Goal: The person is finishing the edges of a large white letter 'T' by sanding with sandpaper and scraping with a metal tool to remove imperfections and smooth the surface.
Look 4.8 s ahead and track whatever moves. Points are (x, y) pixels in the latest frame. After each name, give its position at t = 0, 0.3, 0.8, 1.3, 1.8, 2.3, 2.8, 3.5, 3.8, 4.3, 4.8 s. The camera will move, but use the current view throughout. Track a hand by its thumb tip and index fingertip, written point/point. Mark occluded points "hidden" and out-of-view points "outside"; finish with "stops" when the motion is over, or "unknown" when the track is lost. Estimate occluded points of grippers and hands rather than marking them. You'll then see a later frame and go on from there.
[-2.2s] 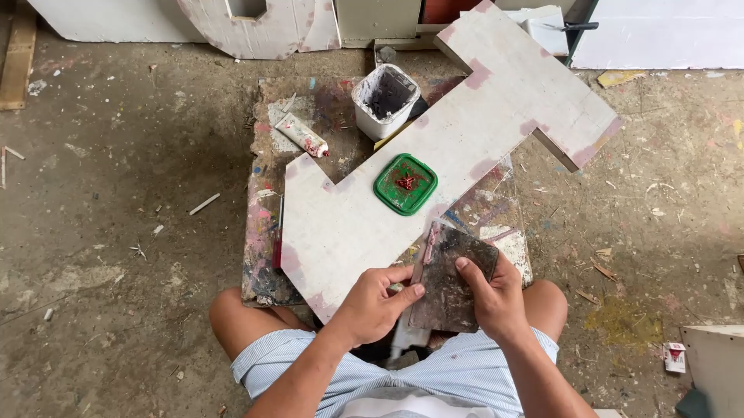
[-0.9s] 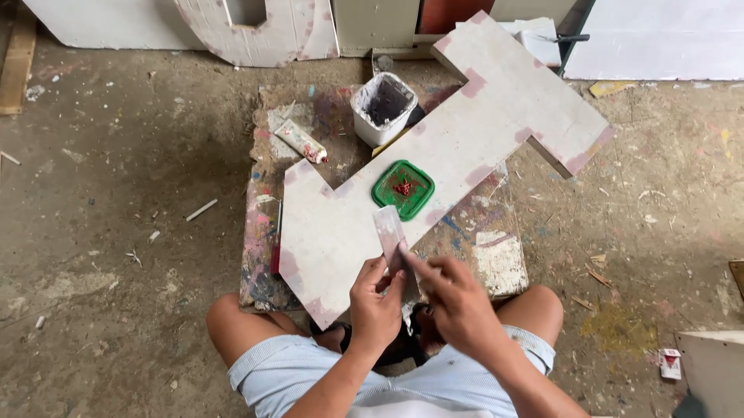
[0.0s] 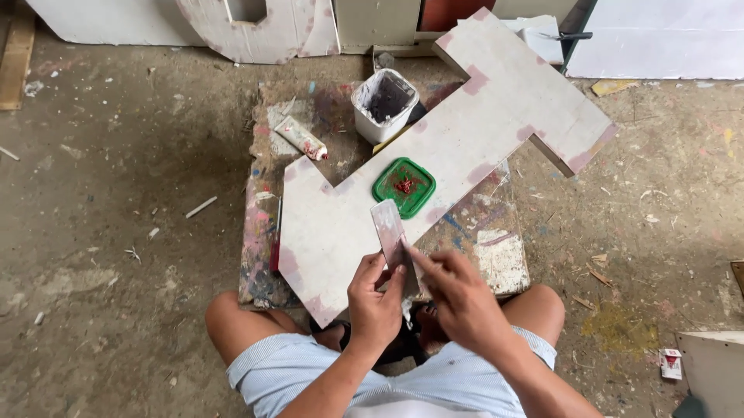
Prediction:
long narrow metal blade: (394, 244) (392, 246) (390, 249) (387, 253) (396, 268) (409, 257) (397, 254) (357, 247) (373, 249) (405, 289) (392, 262)
wide rectangular metal scraper: (423, 267) (419, 270) (415, 271) (414, 270) (435, 245) (468, 244) (456, 277) (457, 292) (444, 275) (439, 274) (435, 283)
left hand: (401, 266)/(403, 256) (400, 268)/(402, 254) (396, 271)/(399, 261) (394, 272)/(400, 273) (398, 280)/(401, 262) (415, 270)/(415, 256) (404, 266)/(403, 260) (353, 246)/(361, 246) (381, 261)/(378, 246) (416, 288)/(425, 276) (389, 264)/(393, 253)
right hand: (433, 285)/(410, 247) (428, 288)/(407, 256) (426, 290)/(405, 262) (441, 298)/(401, 268) (445, 276)/(426, 264) (490, 259)/(494, 227) (475, 265)/(452, 243) (456, 255)/(447, 269) (446, 250)/(447, 243) (433, 255)/(440, 245) (433, 279)/(429, 295)

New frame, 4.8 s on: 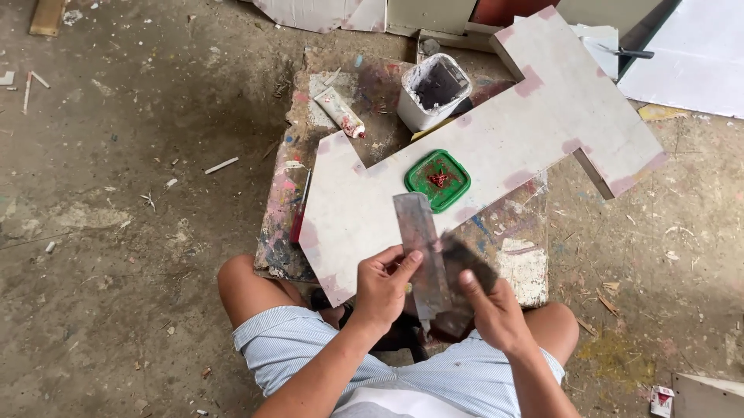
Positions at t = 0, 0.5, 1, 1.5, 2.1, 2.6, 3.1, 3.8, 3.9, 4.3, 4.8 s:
long narrow metal blade: (422, 255) (411, 231) (409, 234) (410, 233) (434, 267) (405, 234) (444, 288) (414, 276) (407, 265) (425, 249) (417, 262)
wide rectangular metal scraper: (464, 284) (473, 254) (458, 256) (443, 254) (470, 252) (490, 289) (494, 268) (458, 281) (490, 270) (473, 274) (487, 244)
left hand: (421, 257)/(423, 246) (417, 256)/(410, 233) (415, 256)/(417, 243) (414, 263)/(415, 239) (437, 278)/(437, 258) (411, 255)/(408, 241) (440, 297)/(435, 275) (412, 257)/(435, 268) (394, 248)/(401, 271) (418, 260)/(419, 279) (420, 256)/(423, 273)
right hand: (464, 280)/(454, 294) (470, 263)/(466, 229) (459, 266)/(441, 238) (450, 268)/(427, 243) (474, 278)/(452, 266) (515, 270)/(504, 245) (522, 246)/(519, 230) (471, 259)/(460, 246) (517, 240)/(508, 226) (477, 258)/(488, 240) (520, 247)/(516, 235)

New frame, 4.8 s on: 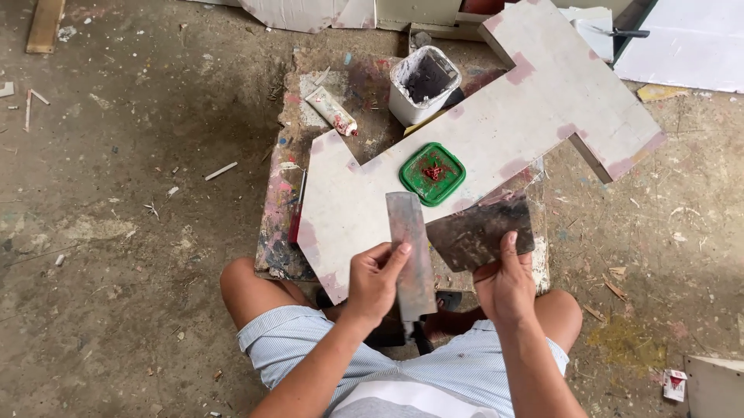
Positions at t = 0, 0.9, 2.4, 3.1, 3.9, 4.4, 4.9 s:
long narrow metal blade: (410, 255) (394, 237) (321, 284) (321, 273) (322, 246) (327, 242) (320, 244)
wide rectangular metal scraper: (481, 233) (496, 283) (458, 262) (477, 247) (375, 268) (380, 270) (390, 281)
left hand: (414, 249)/(417, 266) (389, 231)/(395, 242) (319, 278)/(325, 280) (317, 270)/(322, 277) (323, 242)/(331, 244) (327, 240)/(332, 240) (319, 243)/(325, 246)
right hand: (513, 235)/(509, 223) (505, 271)/(491, 276) (476, 247)/(467, 249) (486, 229)/(478, 237) (367, 273)/(353, 278) (384, 296)/(358, 284) (389, 306)/(367, 296)

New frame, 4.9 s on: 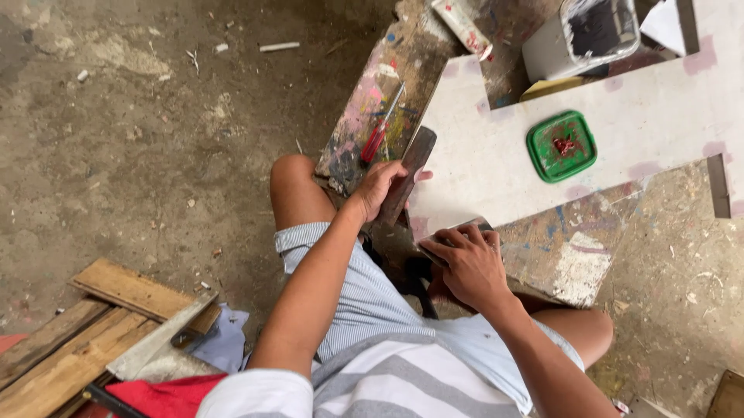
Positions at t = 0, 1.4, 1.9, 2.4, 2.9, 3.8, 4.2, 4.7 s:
long narrow metal blade: (408, 174) (410, 177) (451, 202) (453, 187) (416, 209) (393, 183) (393, 187) (385, 186)
wide rectangular metal scraper: (457, 240) (467, 260) (501, 254) (497, 253) (517, 230) (451, 223) (456, 247) (450, 216)
left hand: (408, 172)/(411, 179) (412, 174)/(417, 173) (455, 203)/(456, 205) (460, 197)/(459, 206) (417, 211)/(418, 218) (394, 177)/(398, 181) (382, 181)/(384, 184) (386, 179)/(394, 183)
right hand: (447, 264)/(426, 245) (469, 256)/(442, 237) (517, 232)/(491, 256) (511, 235)/(499, 237) (536, 213)/(517, 204) (438, 233)/(422, 220) (449, 271)/(429, 243) (437, 231)/(413, 210)

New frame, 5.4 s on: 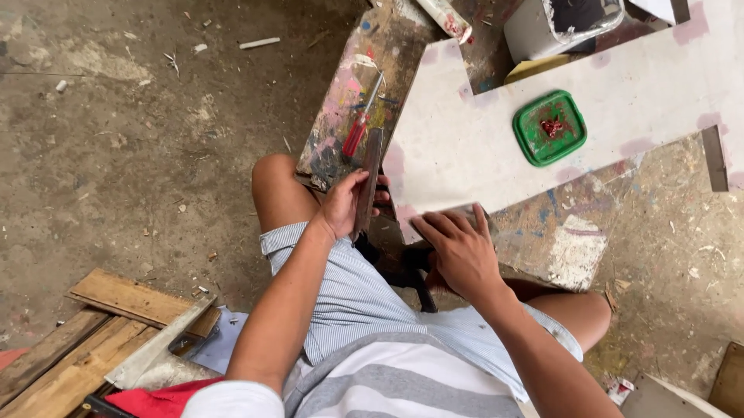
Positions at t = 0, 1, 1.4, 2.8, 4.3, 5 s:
long narrow metal blade: (369, 181) (370, 179) (412, 177) (373, 172) (359, 186) (356, 185)
wide rectangular metal scraper: (448, 224) (455, 248) (483, 204) (460, 239) (435, 205) (445, 241)
left hand: (366, 173)/(376, 175) (367, 172)/(374, 174) (414, 174)/(412, 181) (368, 162)/(369, 179) (358, 169)/(359, 178) (350, 172)/(356, 176)
right hand: (438, 246)/(415, 221) (442, 268)/(415, 251) (492, 201)/(479, 169) (454, 261)/(433, 241) (432, 230)/(399, 212) (433, 279)/(411, 248)

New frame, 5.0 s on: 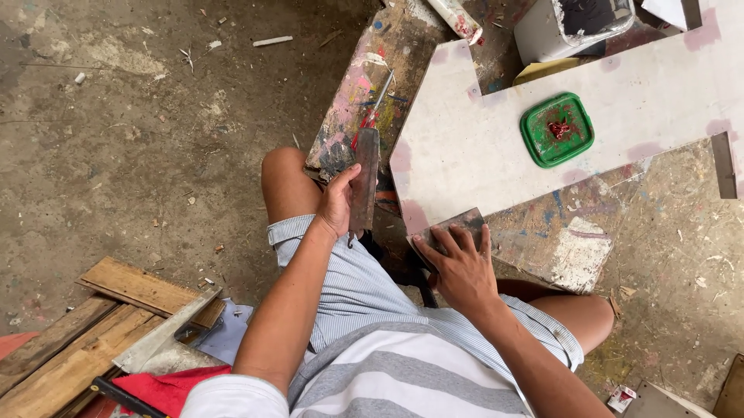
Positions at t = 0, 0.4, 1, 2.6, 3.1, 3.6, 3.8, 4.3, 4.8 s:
long narrow metal blade: (364, 180) (363, 180) (361, 179) (513, 188) (541, 171) (468, 128) (446, 114) (501, 149) (557, 161)
wide rectangular metal scraper: (450, 237) (466, 246) (429, 218) (551, 264) (552, 254) (528, 269) (564, 273) (603, 285) (620, 280)
left hand: (358, 167)/(364, 171) (354, 173)/(361, 173) (348, 174)/(361, 171) (516, 183)/(511, 183) (541, 166)/(524, 180) (467, 129)/(473, 126) (446, 108)/(454, 124) (506, 152)/(497, 143) (566, 183)/(539, 123)
right hand: (436, 274)/(416, 243) (469, 252)/(439, 238) (416, 208)/(413, 194) (572, 271)/(565, 247) (646, 216)/(612, 240) (553, 245)/(536, 258) (599, 249)/(578, 259) (641, 272)/(624, 263) (657, 276)/(665, 263)

